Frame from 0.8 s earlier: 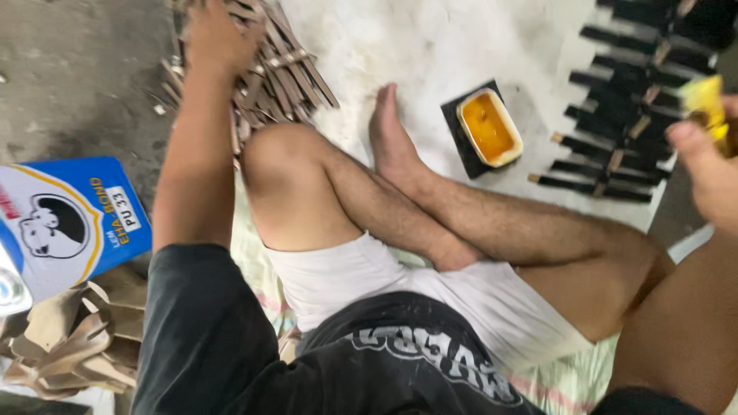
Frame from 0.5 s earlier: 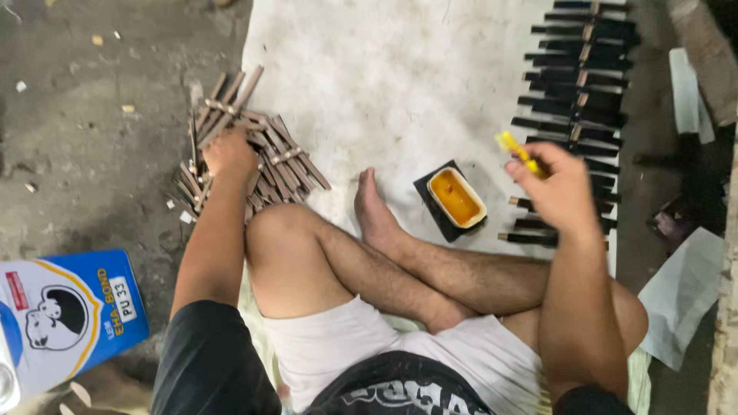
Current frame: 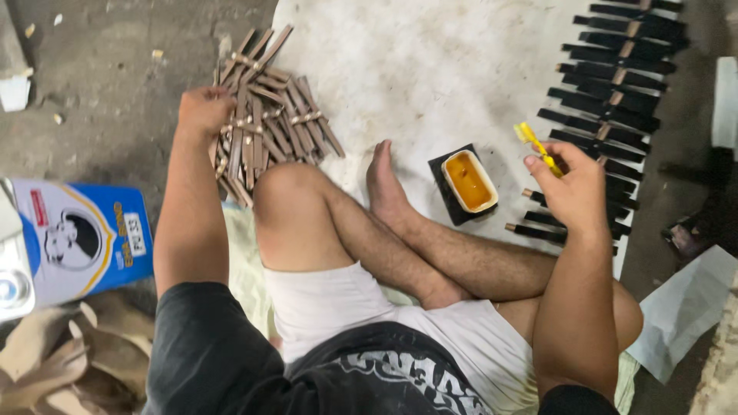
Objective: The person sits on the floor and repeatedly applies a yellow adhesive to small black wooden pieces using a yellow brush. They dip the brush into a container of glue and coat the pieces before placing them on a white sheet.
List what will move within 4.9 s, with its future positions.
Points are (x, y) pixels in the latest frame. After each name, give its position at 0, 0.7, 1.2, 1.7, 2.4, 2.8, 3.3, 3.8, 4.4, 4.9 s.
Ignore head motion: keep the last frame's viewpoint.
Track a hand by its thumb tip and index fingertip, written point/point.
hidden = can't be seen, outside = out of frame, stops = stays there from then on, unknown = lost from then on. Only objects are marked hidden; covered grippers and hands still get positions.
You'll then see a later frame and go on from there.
yellow toothbrush: (543, 153) (565, 157) (504, 167) (506, 212) (502, 162) (513, 160) (522, 185) (504, 166) (509, 187) (523, 166)
black three-strip strap piece: (217, 92) (499, 148) (420, 148) (421, 134) (436, 204) (434, 208) (441, 202) (427, 201) (436, 208) (434, 207)
left hand: (236, 102)/(227, 92) (465, 175)/(497, 166) (413, 100)/(422, 95) (422, 117)/(424, 115) (454, 156)/(457, 148) (450, 160)/(454, 156) (460, 176)/(461, 165) (451, 170)/(454, 158) (463, 191)/(457, 171) (460, 194)/(459, 171)
right hand: (530, 161)/(538, 149) (525, 159)/(518, 147) (504, 175)/(509, 168) (501, 214)/(501, 211) (506, 168)/(507, 156) (498, 165)/(503, 155) (490, 187)/(498, 178) (508, 172)/(509, 162) (482, 190)/(489, 178) (520, 180)/(531, 167)

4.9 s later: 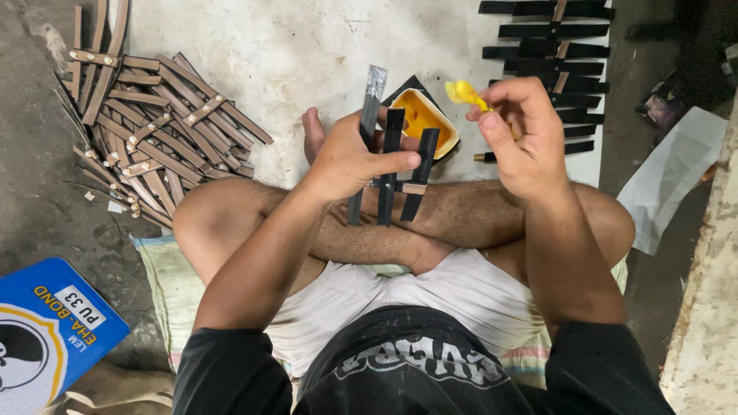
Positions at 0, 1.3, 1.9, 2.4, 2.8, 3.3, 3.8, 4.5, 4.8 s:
yellow toothbrush: (477, 101) (507, 103) (437, 125) (454, 130) (462, 130) (460, 147) (428, 150) (414, 149) (414, 155)
black three-strip strap piece: (387, 179) (413, 118) (350, 91) (325, 68) (325, 52) (340, 61) (349, 68) (342, 58) (336, 55)
left hand: (412, 156)/(403, 124) (398, 127)/(414, 104) (375, 114)/(377, 104) (351, 101)/(355, 68) (352, 92)/(348, 62) (363, 100)/(359, 74) (370, 108)/(372, 82) (362, 91)/(373, 70) (355, 84)/(367, 67)
right hand: (478, 121)/(486, 100) (451, 130)/(456, 113) (447, 130)/(447, 122) (442, 131)/(441, 124) (453, 130)/(454, 126) (470, 154)/(464, 144) (440, 150)/(435, 140) (427, 151)/(427, 141) (428, 159)/(426, 149)

